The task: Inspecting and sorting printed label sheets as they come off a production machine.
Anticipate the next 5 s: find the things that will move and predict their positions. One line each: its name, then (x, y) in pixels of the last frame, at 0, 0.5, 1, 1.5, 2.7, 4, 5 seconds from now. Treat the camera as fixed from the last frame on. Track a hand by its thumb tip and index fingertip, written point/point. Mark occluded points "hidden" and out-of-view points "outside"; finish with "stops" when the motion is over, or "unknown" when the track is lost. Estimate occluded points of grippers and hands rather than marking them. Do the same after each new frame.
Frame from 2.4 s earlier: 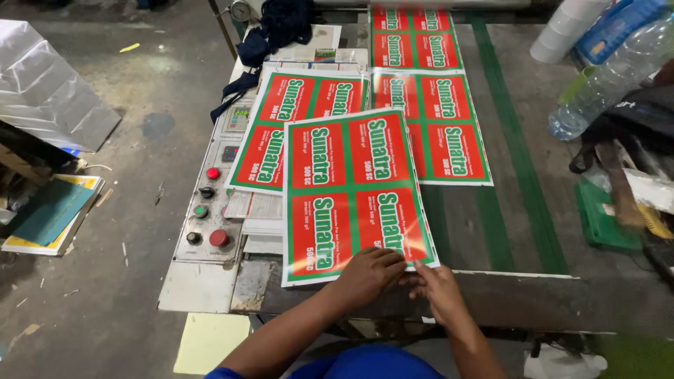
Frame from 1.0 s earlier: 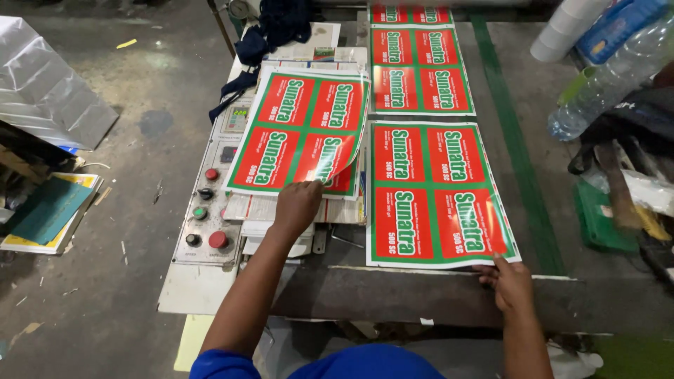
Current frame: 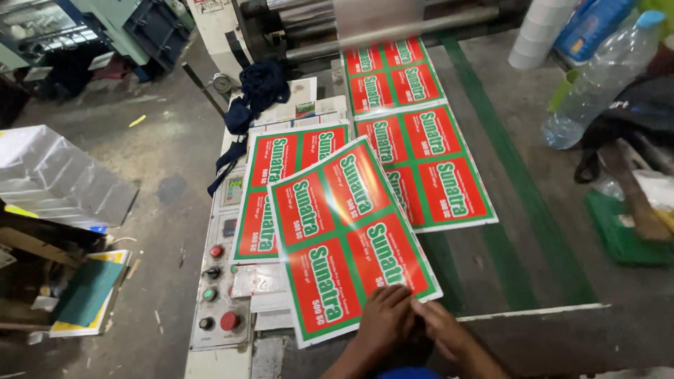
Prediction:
red and green label sheet: (348, 238) (401, 228) (448, 235) (440, 226) (402, 86) stops
red and green label sheet: (282, 174) (282, 174) (282, 174) (306, 182) (355, 201) (445, 231) (391, 82)
red and green label sheet: hidden hidden hidden hidden (274, 176) (298, 188) (332, 211)
left hand: (412, 313)/(412, 296) (348, 275)/(346, 263) (324, 265)/(322, 250) (321, 258)/(319, 250) (395, 288)/(392, 276) (324, 252)/(322, 249) (382, 276)/(380, 268)
right hand: (415, 304)/(403, 305) (465, 303)/(458, 299) (516, 321)/(508, 316) (503, 310)/(496, 303) (408, 294)/(400, 284) (515, 313)/(510, 308) (430, 292)/(423, 284)

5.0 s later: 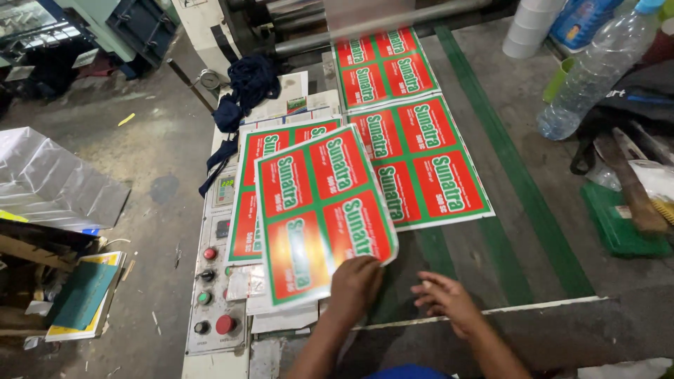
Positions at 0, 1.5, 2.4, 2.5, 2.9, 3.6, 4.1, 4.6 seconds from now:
red and green label sheet: (322, 213) (437, 225) (364, 72) stops
red and green label sheet: (263, 163) (290, 186) (318, 208) (331, 220) (367, 231) (447, 235) (430, 218) (394, 137)
red and green label sheet: hidden hidden (259, 185) (259, 185) (259, 185) (290, 189) (288, 192) (302, 211)
left hand: (379, 271)/(377, 263) (314, 243)/(312, 241) (378, 271)/(375, 268) (397, 282)/(394, 275) (387, 280)/(383, 270) (316, 254)/(318, 247) (302, 239)/(301, 236) (353, 270)/(351, 256)
right hand: (428, 284)/(421, 275) (515, 298)/(510, 294) (437, 280)/(430, 271) (423, 284)/(415, 276) (447, 283)/(440, 277) (531, 312)/(525, 304) (499, 274)/(494, 269) (464, 286)/(456, 276)

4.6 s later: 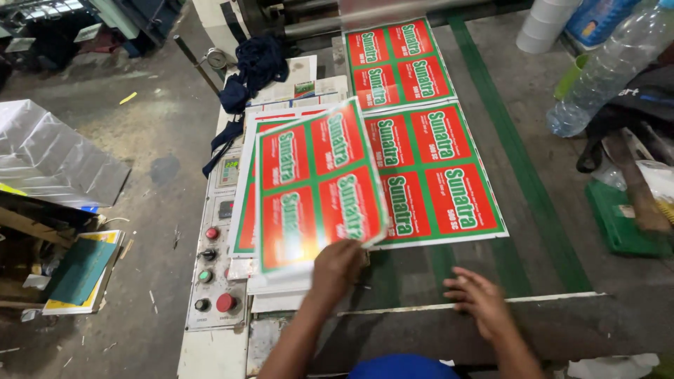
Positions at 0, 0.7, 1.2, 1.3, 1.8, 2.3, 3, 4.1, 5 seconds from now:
red and green label sheet: (318, 189) (396, 235) (471, 234) (475, 236) (447, 216) (399, 50) stops
red and green label sheet: (251, 195) (251, 195) (251, 195) (300, 172) (298, 170) (278, 217) (373, 246) (448, 219) (392, 57)
red and white label sheet: hidden hidden hidden hidden hidden (310, 152) (310, 152) (307, 158) (321, 208)
left hand: (359, 255)/(358, 242) (366, 264)/(364, 253) (329, 252)/(329, 236) (323, 244)/(325, 235) (320, 233)/(316, 230) (342, 253)/(340, 245) (396, 282)/(393, 270) (312, 219)/(308, 220) (403, 281)/(400, 274)
right hand: (465, 279)/(458, 269) (476, 284)/(470, 280) (550, 306)/(546, 302) (553, 310)/(547, 305) (509, 291)/(506, 284) (494, 282)/(488, 274) (460, 288)/(453, 284) (522, 302)/(517, 295) (432, 285)/(425, 274)

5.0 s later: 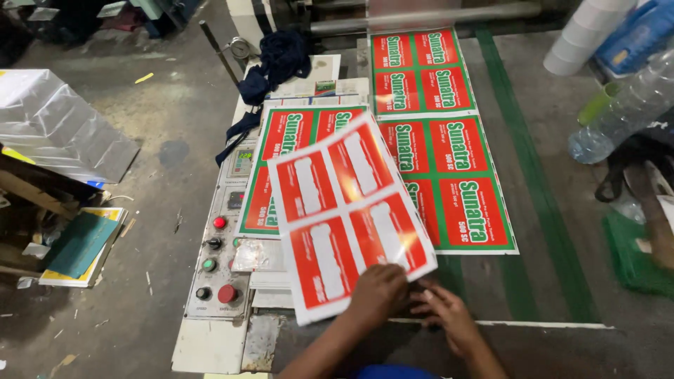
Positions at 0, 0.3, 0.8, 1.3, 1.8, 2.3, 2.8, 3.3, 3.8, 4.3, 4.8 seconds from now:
red and white label sheet: (348, 216) (355, 236) (454, 242) (471, 246) (456, 230) (447, 198) (428, 101) stops
red and green label sheet: (290, 147) (290, 147) (290, 147) (331, 170) (321, 174) (309, 181) (360, 203) (404, 225) (473, 239) (453, 233) (442, 183)
red and green label sheet: hidden hidden hidden hidden hidden hidden (282, 170) (282, 170) (282, 170) (308, 176) (311, 185)
left hand: (403, 290)/(401, 282) (410, 301)/(406, 289) (338, 251)/(330, 224) (321, 236)/(322, 233) (315, 228)/(313, 227) (308, 225)/(306, 220) (386, 269)/(386, 257) (390, 281)/(388, 273) (332, 257)/(329, 235) (327, 239)/(325, 239) (333, 246)/(331, 240)
right hand: (430, 295)/(423, 284) (437, 294)/(431, 287) (519, 318)/(515, 314) (532, 330)/(527, 326) (503, 309)/(499, 304) (489, 258)/(483, 258) (431, 288)/(425, 278) (450, 289)/(445, 284) (530, 320)/(527, 314) (512, 312)/(508, 306) (496, 281)/(491, 275)

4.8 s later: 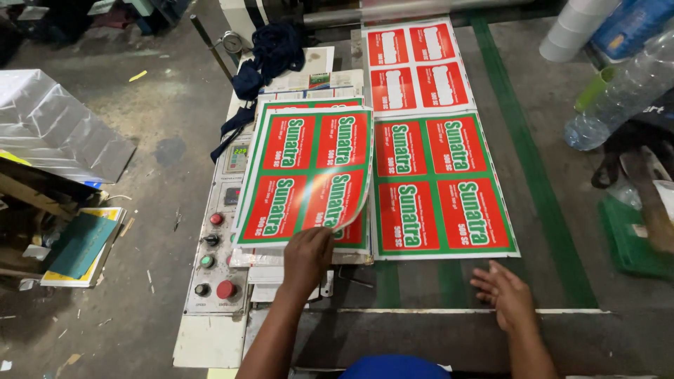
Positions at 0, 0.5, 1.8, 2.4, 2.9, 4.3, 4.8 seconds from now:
red and green label sheet: (307, 176) (372, 212) (449, 227) (442, 199) (393, 86) stops
red and green label sheet: hidden (284, 173) (306, 173) (308, 187) (339, 217) (457, 231) (434, 200)
red and green label sheet: hidden (265, 142) (265, 142) (265, 142) (265, 142) (301, 169) (293, 178)
left hand: (331, 237)/(329, 231) (421, 295)/(421, 279) (310, 230)/(308, 226) (318, 239)/(315, 233) (396, 275)/(396, 265) (323, 229)/(323, 226) (317, 230)/(317, 224)
right hand: (494, 269)/(488, 264) (428, 280)/(418, 282) (511, 307)/(508, 298) (498, 252)/(492, 250) (442, 281)/(436, 269) (529, 313)/(525, 304) (500, 255)/(495, 253)

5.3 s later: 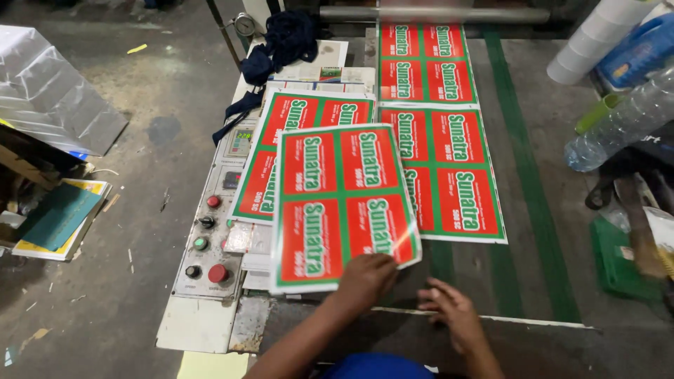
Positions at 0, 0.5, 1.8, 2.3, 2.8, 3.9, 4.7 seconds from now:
red and green label sheet: (342, 205) (388, 221) (451, 223) (447, 184) stops
red and green label sheet: (279, 142) (279, 142) (310, 175) (333, 204) (369, 220) (450, 227) (442, 191)
red and green label sheet: hidden hidden hidden (279, 146) (279, 146) (279, 146) (303, 164)
left hand: (396, 275)/(394, 268) (385, 272)/(382, 263) (324, 232)/(322, 228) (369, 267)/(367, 262) (409, 296)/(407, 283) (340, 239)/(335, 216) (324, 224)/(324, 222)
right hand: (436, 291)/(430, 280) (454, 284)/(450, 279) (496, 286)/(493, 282) (464, 294)/(460, 282) (444, 287)/(438, 277) (526, 311)/(525, 307) (503, 262)/(500, 260)

